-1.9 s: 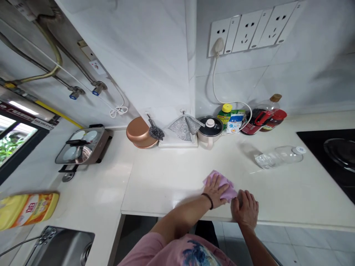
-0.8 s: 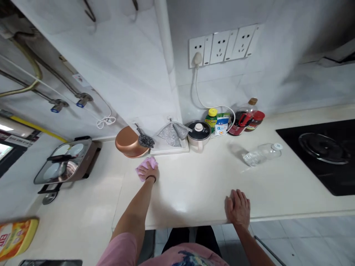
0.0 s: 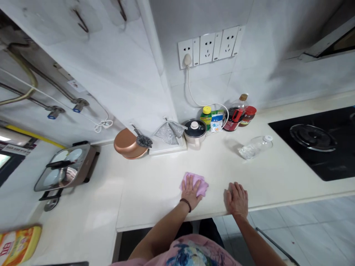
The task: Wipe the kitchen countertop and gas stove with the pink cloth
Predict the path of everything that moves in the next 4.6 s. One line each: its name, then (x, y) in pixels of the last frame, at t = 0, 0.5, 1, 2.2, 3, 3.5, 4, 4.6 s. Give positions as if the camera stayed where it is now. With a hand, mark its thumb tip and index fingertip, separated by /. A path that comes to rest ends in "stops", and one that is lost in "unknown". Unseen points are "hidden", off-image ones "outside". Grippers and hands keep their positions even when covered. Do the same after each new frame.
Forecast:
pink cloth: (194, 185) (123, 211) (166, 201) (216, 144) (229, 185) (177, 194) (213, 189) (246, 193)
left hand: (203, 197)/(199, 181) (131, 208)/(124, 203) (175, 209)/(168, 197) (223, 149)/(218, 140) (241, 198)/(233, 182) (186, 199)/(179, 189) (207, 195)/(199, 184) (162, 209)/(156, 201)
right hand: (228, 193)/(231, 184) (228, 192)/(231, 184) (227, 193)/(231, 183) (263, 192)/(266, 181) (266, 192)/(267, 180) (215, 200)/(210, 189) (214, 203)/(208, 191) (234, 194)/(232, 183)

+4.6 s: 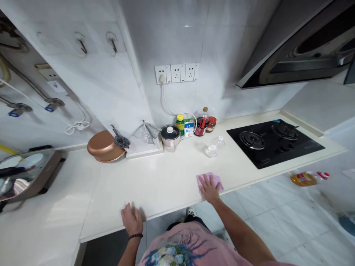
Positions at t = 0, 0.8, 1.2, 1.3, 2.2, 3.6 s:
pink cloth: (210, 185) (205, 186) (204, 169) (203, 164) (247, 173) (242, 161)
left hand: (136, 209)/(130, 202) (143, 206)/(136, 199) (150, 203)/(143, 199) (160, 198)/(153, 192) (166, 195)/(160, 188) (166, 194)/(159, 190)
right hand: (201, 186)/(200, 178) (199, 194)/(195, 185) (198, 175)/(195, 167) (197, 170)/(195, 163) (235, 170)/(238, 164) (234, 161)/(236, 157)

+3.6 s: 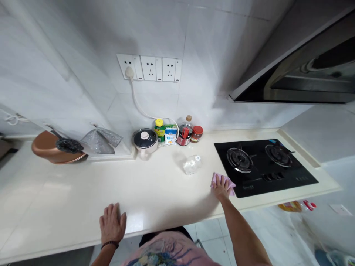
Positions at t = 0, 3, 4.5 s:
pink cloth: (223, 184) (240, 207) (214, 159)
right hand: (214, 182)/(217, 176) (230, 205)/(237, 200) (208, 160)/(210, 155)

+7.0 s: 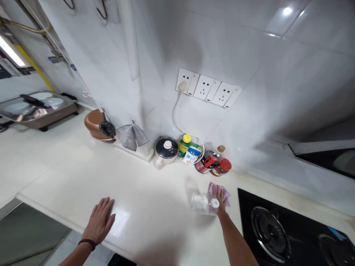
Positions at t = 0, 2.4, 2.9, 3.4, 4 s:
pink cloth: hidden (213, 215) (200, 196) (205, 223) (216, 253)
clear plastic bottle with white cap: (205, 203) (175, 204) (135, 212) (162, 212) (190, 212)
left hand: (112, 215)/(113, 202) (178, 216)/(174, 197) (134, 224)/(137, 206) unknown

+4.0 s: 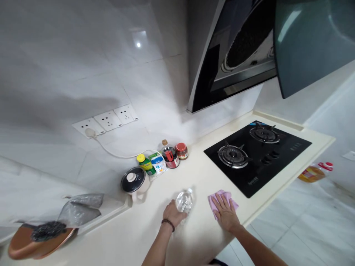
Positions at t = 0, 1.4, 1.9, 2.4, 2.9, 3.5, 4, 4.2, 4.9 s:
pink cloth: (222, 203) (211, 172) (166, 183) (182, 175) (206, 178) (160, 218) (220, 184) (225, 187) (169, 249)
clear plastic bottle with white cap: (185, 201) (130, 243) stops
left hand: (186, 216)/(178, 206) outside outside outside outside outside stops
right hand: (216, 210)/(212, 199) (201, 170)/(204, 164) (159, 188)/(161, 180) (178, 181)/(177, 175) (197, 179)/(200, 172) (155, 235)/(151, 222) (213, 189)/(213, 180) (217, 188)/(219, 180) outside/(158, 256)

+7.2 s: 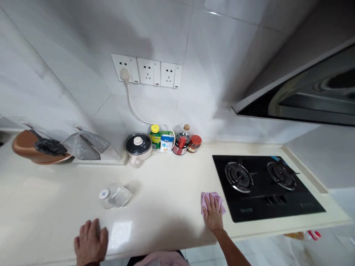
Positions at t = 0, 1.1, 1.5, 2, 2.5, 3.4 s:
pink cloth: (212, 203) (207, 152) (203, 162) (195, 168) (191, 162) (172, 160)
right hand: (205, 208)/(205, 197) (199, 151)/(201, 148) (197, 161)/(199, 156) (188, 168)/(191, 162) (184, 161)/(187, 155) (165, 161)/(168, 155)

